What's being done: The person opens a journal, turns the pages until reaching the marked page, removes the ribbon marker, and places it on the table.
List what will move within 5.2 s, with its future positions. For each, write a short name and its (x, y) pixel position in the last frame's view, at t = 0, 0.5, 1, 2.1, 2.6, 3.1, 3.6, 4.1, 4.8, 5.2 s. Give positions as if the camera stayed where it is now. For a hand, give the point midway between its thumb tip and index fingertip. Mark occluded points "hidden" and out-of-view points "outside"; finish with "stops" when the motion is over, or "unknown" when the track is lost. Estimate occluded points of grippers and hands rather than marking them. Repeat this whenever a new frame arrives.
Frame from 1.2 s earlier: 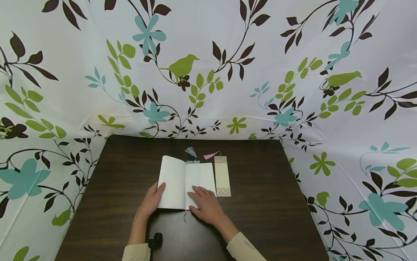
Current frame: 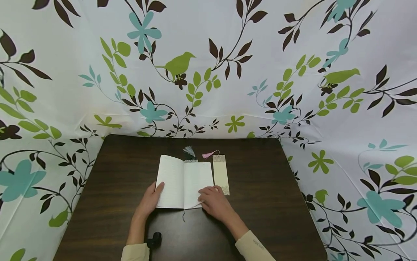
pale green bookmark with patterned ends: (191, 161) (191, 161) (191, 161) (191, 161) (185, 185) (188, 182) (210, 168) (231, 167) (235, 172) (234, 173)
right hand: (198, 204) (204, 185) (179, 194) (194, 188) (194, 185) (196, 183) (219, 170) (238, 171) (242, 176) (238, 177)

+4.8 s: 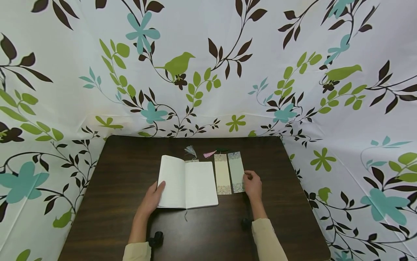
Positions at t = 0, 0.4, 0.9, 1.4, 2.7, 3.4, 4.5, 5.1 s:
right hand: (244, 175) (240, 176) (224, 179) (197, 195) (192, 204) (195, 209) (202, 188) (176, 199)

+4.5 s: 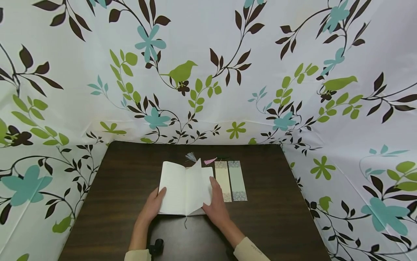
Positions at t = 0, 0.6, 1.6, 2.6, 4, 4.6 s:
right hand: (202, 193) (177, 202) (190, 208) (196, 215) (185, 197) (176, 203)

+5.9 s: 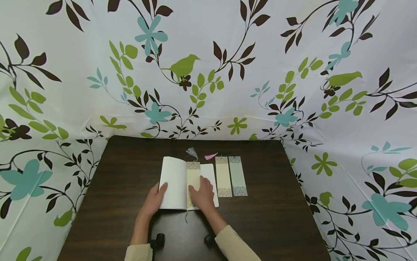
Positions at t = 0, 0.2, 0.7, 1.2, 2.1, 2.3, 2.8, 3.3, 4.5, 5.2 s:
cream bookmark with gray-blue tassel: (194, 184) (192, 184) (191, 184) (195, 183) (248, 175) stops
right hand: (193, 182) (192, 181) (196, 180) (202, 179) (254, 174) (258, 175) (240, 172) (189, 197) (191, 210) (199, 201)

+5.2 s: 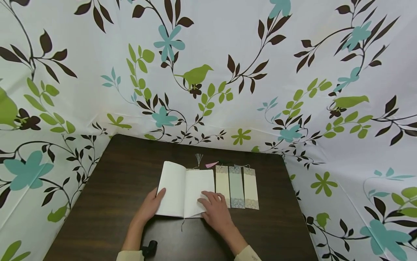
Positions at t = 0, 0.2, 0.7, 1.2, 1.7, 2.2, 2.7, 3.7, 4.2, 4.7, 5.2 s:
right hand: (198, 209) (203, 195) (180, 202) (173, 208) (186, 208) (188, 212) (191, 216) (194, 195) (174, 207) (184, 206) (190, 211)

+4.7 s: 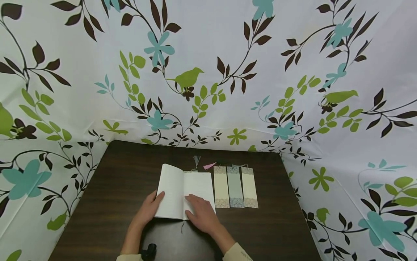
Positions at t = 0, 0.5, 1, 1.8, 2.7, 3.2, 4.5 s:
right hand: (182, 207) (189, 212) (191, 218) (193, 219) (188, 202) (173, 211) (191, 219)

